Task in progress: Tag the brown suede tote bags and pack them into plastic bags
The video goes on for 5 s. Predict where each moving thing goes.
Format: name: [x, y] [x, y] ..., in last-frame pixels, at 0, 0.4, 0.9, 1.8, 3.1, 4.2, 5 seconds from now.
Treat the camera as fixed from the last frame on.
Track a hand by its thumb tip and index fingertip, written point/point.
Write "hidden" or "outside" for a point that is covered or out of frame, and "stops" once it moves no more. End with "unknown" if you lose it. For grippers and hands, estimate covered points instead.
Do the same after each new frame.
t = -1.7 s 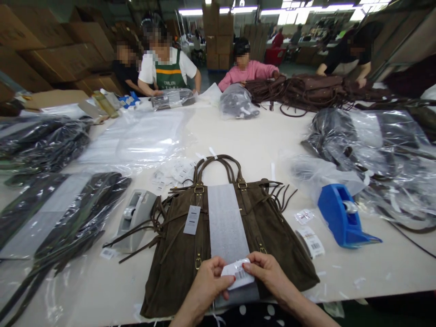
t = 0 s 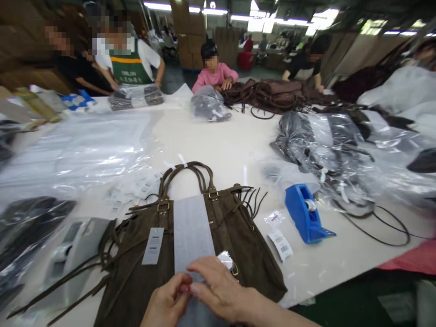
white hang tag with string: [224, 262] [206, 262] [196, 244] [183, 220] [158, 230] [146, 220] [144, 218]
left hand: [190, 291]/[191, 290] [166, 265]/[168, 261] [154, 209]/[155, 208] [153, 209]/[157, 208] [147, 205]/[146, 206] [137, 209]/[136, 212] [140, 234]/[150, 228]
right hand: [198, 287]/[190, 272] [167, 262]/[168, 268] [166, 207]/[165, 211] [162, 205]/[164, 209] [159, 206]/[157, 208] [142, 214]/[155, 208] [144, 214]/[157, 207]

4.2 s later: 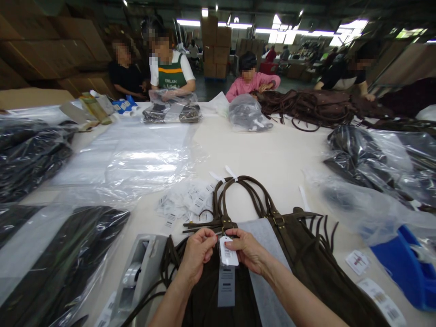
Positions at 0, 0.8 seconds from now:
left hand: [217, 236]/[213, 238] [232, 274]/[230, 262]

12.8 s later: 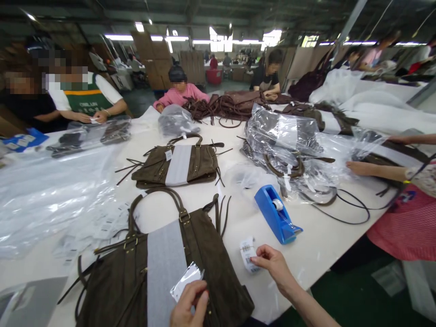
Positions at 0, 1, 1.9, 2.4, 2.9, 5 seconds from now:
bundle of barcode stickers: [249, 255] [223, 283] [232, 301] [214, 279] [211, 279] [218, 300]
right hand: [252, 258]/[258, 260] [232, 283]/[224, 260] [232, 269]/[237, 272] [246, 311]/[230, 302] [242, 324]/[245, 312] [220, 314]/[221, 301]

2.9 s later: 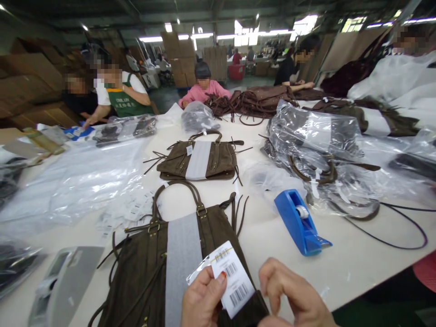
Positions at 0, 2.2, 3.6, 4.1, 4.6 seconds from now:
bundle of barcode stickers: [231, 278] [237, 300] [237, 299] [236, 301] [234, 297]
left hand: [228, 272]/[228, 267] [231, 293]/[241, 298] unknown
right hand: outside/[269, 322] [240, 316]/[240, 303] [243, 308]/[241, 310] [242, 309]/[241, 312] [247, 311]/[233, 301]

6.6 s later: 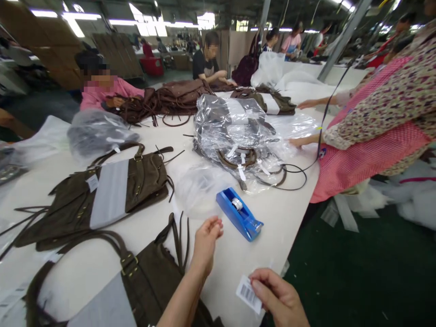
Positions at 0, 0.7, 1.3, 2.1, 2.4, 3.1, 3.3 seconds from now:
left hand: [218, 223]/[216, 218] outside outside unknown

